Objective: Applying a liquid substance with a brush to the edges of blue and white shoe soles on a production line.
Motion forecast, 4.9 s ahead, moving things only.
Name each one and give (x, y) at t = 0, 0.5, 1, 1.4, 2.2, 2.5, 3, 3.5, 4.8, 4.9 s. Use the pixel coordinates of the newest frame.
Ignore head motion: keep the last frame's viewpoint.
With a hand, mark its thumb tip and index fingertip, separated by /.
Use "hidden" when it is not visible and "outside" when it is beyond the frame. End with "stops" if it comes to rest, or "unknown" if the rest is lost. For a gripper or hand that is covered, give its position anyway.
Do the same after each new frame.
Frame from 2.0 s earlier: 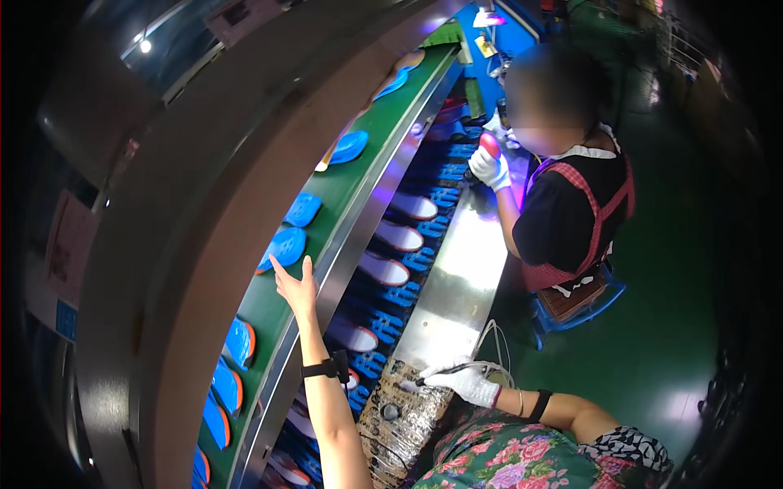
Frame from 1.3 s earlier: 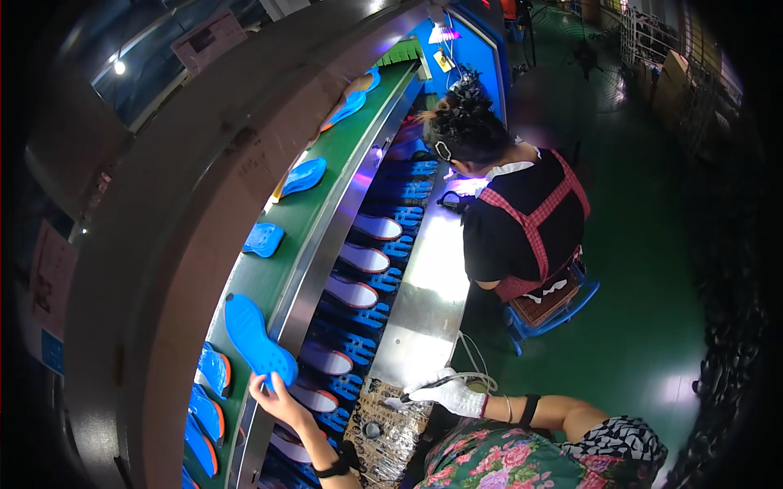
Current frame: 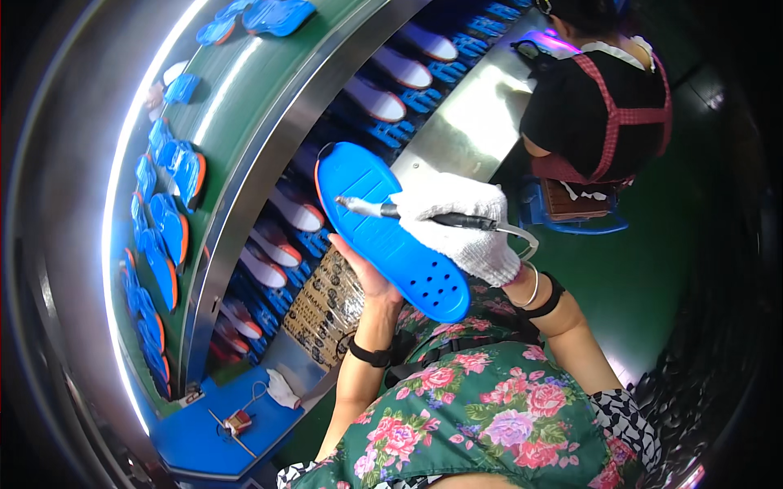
glue brush with black handle and tube: (410, 213) (375, 221) (392, 202) (372, 213) (382, 246) (384, 244) (408, 247) (404, 253) (423, 210) (422, 199)
blue sole with orange edge: (389, 235) (377, 199) (369, 222) (359, 207) (345, 206) (329, 202) (328, 211) (336, 200) (384, 215) (393, 213)
left hand: (328, 237)/(369, 197) (336, 239)/(380, 202) (326, 237)/(373, 202) (318, 237)/(377, 199) (293, 238)/(375, 190) (284, 241)/(361, 187) (282, 244)/(331, 175) (284, 215)/(351, 169) (354, 199)/(403, 193) (371, 207)/(400, 195)
right hand: (416, 227)/(408, 213) (393, 248)/(372, 222) (399, 225)/(385, 200) (393, 248)/(379, 231) (407, 268)/(397, 260) (407, 265)/(402, 261) (418, 258)/(414, 247) (426, 275)/(418, 268) (436, 217)/(429, 209) (432, 208)/(427, 198)

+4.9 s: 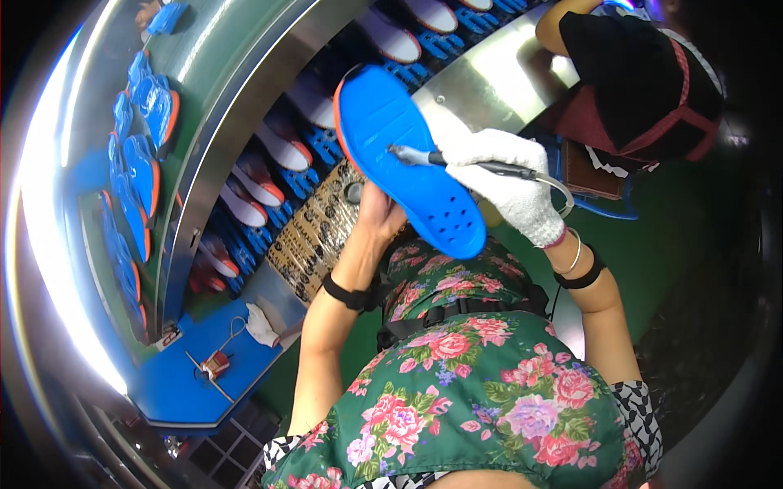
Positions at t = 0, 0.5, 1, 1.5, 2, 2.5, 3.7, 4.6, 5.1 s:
glue brush with black handle and tube: (450, 160) (445, 183) (411, 106) (422, 128) (393, 169) (415, 179) (408, 219) (407, 145) (434, 178)
blue sole with orange edge: (404, 161) (405, 157) (399, 158) (392, 152) (370, 121) hidden (397, 123) (379, 138) (161, 84)
left hand: (379, 151)/(415, 142) (330, 180)/(409, 154) (346, 188)/(421, 155) (342, 185)/(404, 153) (342, 152)/(404, 120) unknown
right hand: (460, 173)/(456, 161) (459, 202)/(457, 191) (441, 153)/(428, 128) (446, 166)/(437, 142) (423, 203)/(413, 186) (431, 206)/(425, 193) (437, 247)/(421, 243) (440, 174)/(428, 165) (449, 185)/(447, 172)

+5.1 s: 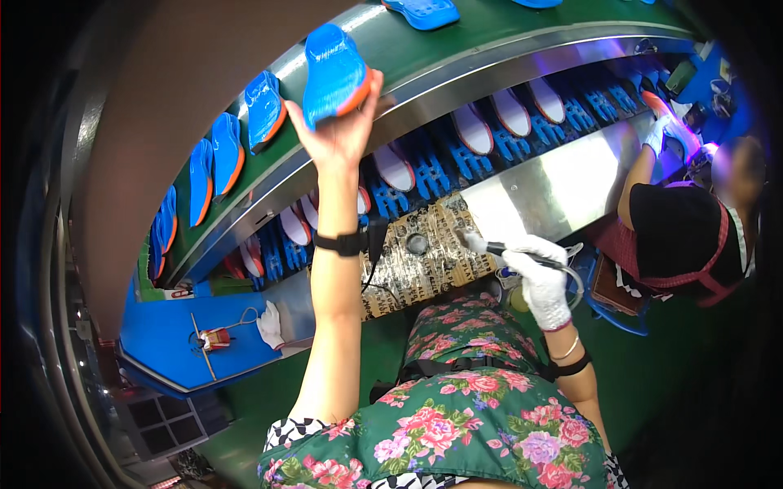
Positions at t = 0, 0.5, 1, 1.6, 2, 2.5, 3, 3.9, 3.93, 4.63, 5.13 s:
glue brush with black handle and tube: (499, 249) (498, 260) (476, 257) (441, 222) (432, 232) (484, 232) (478, 242) (459, 226) (453, 229) (442, 251) (483, 261)
blue sole with orange edge: (334, 76) (299, 74) stops
blue sole with orange edge: (264, 109) (264, 109) (290, 130) (339, 172) (393, 160) (260, 144) (251, 120) stops
left hand: (281, 103)/(348, 67) (275, 152)/(304, 136) (233, 128)/(264, 118) (341, 266)/(379, 213) (385, 261)/(404, 218) (221, 170)/(256, 138) (271, 203)/(279, 182) (455, 383)/(441, 372) (455, 387)/(441, 375) (442, 399)/(436, 380) (448, 396)/(442, 381)
right hand: (509, 259)/(511, 248) (507, 266)/(508, 255) (488, 262)/(486, 248) (457, 242)/(462, 230) (451, 259)/(449, 246) (502, 239)/(502, 227) (493, 246)/(489, 233) (471, 226)/(467, 216) (466, 227)/(463, 218) (452, 250)/(451, 240) (496, 260)/(493, 249)

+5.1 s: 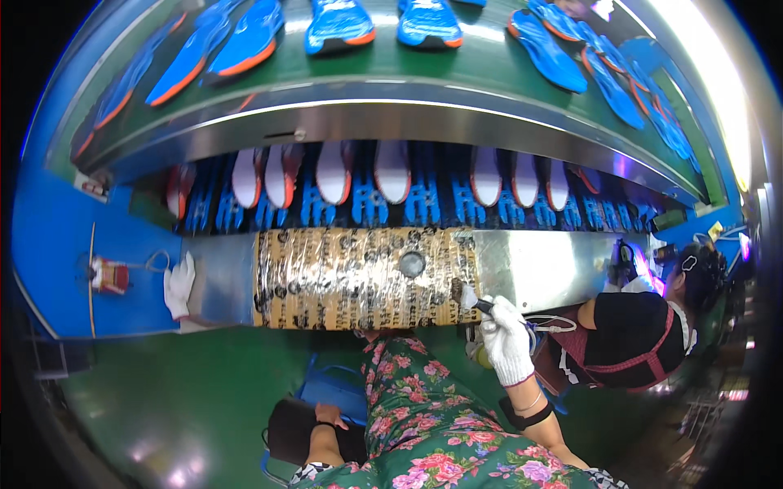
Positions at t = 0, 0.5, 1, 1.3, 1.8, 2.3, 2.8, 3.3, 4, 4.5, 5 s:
glue brush with black handle and tube: (482, 306) (487, 286) (481, 284) (478, 285) (465, 268) (431, 262) (433, 266) (429, 262) (429, 247) (436, 245) (439, 244)
blue stool with black cushion: (312, 425) (302, 380) hidden hidden hidden hidden hidden hidden hidden hidden hidden
left hand: (347, 431)/(340, 413) (349, 368)/(334, 364) (320, 352)/(314, 340) (191, 269)/(179, 256) (194, 273)/(188, 265) (318, 330)/(322, 335) (307, 345)/(306, 346) (342, 232)/(359, 222) (351, 187)/(355, 199) (351, 192)/(352, 198) (347, 187)/(356, 189)
right hand: (498, 309)/(495, 297) (501, 295)/(500, 284) (489, 295)/(489, 286) (483, 297)/(489, 290) (471, 278)/(477, 270) (443, 271)/(446, 261) (446, 275)/(447, 265) (442, 269)/(443, 263) (440, 254)/(441, 249) (447, 253)/(449, 248) (451, 252)/(452, 244)

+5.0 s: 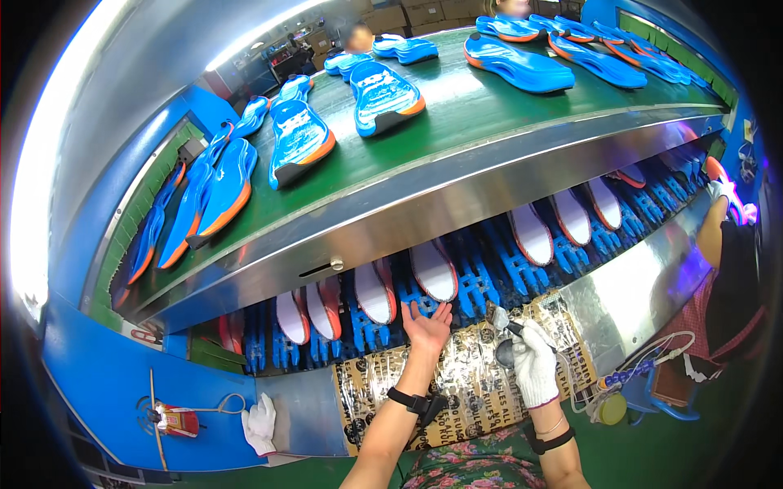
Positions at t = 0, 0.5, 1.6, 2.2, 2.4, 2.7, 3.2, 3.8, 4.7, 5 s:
glue brush with black handle and tube: (514, 328) (516, 321) (519, 327) (495, 355) (497, 366) (500, 367) (488, 385) (484, 420) (538, 377) (539, 371)
lasted shoe upper with white bottom: (433, 269) (428, 257) (430, 314) (449, 385) (456, 391) (465, 392) (462, 395) (476, 404) (485, 416) (481, 414)
left hand: (401, 300)/(413, 297) (407, 258)/(422, 249) (419, 302)/(446, 293) (443, 369)/(475, 366) (440, 375)/(478, 373) (440, 379)/(482, 380) (443, 390)/(471, 378) (471, 423)/(467, 398) (436, 390)/(497, 406) (469, 401)/(499, 399)
right hand: (529, 331)/(527, 322) (530, 325)/(530, 317) (537, 333)/(534, 321) (516, 360)/(510, 345) (515, 371)/(510, 357) (521, 375)/(513, 363) (505, 406)/(502, 393) (508, 445)/(506, 440) (565, 374)/(549, 364) (569, 356)/(551, 351)

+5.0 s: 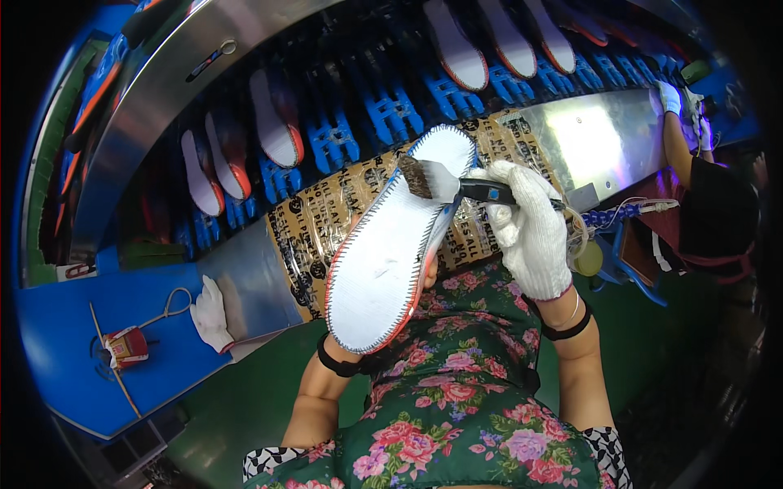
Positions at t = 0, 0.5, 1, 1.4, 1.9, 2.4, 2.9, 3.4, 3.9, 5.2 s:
glue brush with black handle and tube: (480, 191) (464, 204) (530, 158) (471, 223) (461, 253) (516, 217) (569, 146) (538, 164) (524, 165) (557, 174)
lasted shoe upper with white bottom: (394, 242) (400, 241) (407, 245) (401, 245) (398, 237) (417, 246) (382, 215) (330, 109) (319, 101) (323, 100)
left hand: (392, 236)/(434, 235) (391, 232)/(440, 232) (401, 244)/(445, 246) (356, 231)/(438, 243) (340, 233)/(425, 236) (372, 266)/(392, 201) (345, 215)/(403, 204) (322, 98)/(341, 84) (299, 89)/(322, 72) (418, 75)/(411, 93)
right hand: (520, 172)/(494, 164) (500, 187)/(484, 178) (564, 162)/(553, 146) (496, 273)/(498, 258) (498, 307)/(488, 295) (546, 199)/(531, 189) (594, 177)/(598, 157) (562, 175)/(562, 159) (548, 174)/(547, 161) (576, 187)/(574, 172)

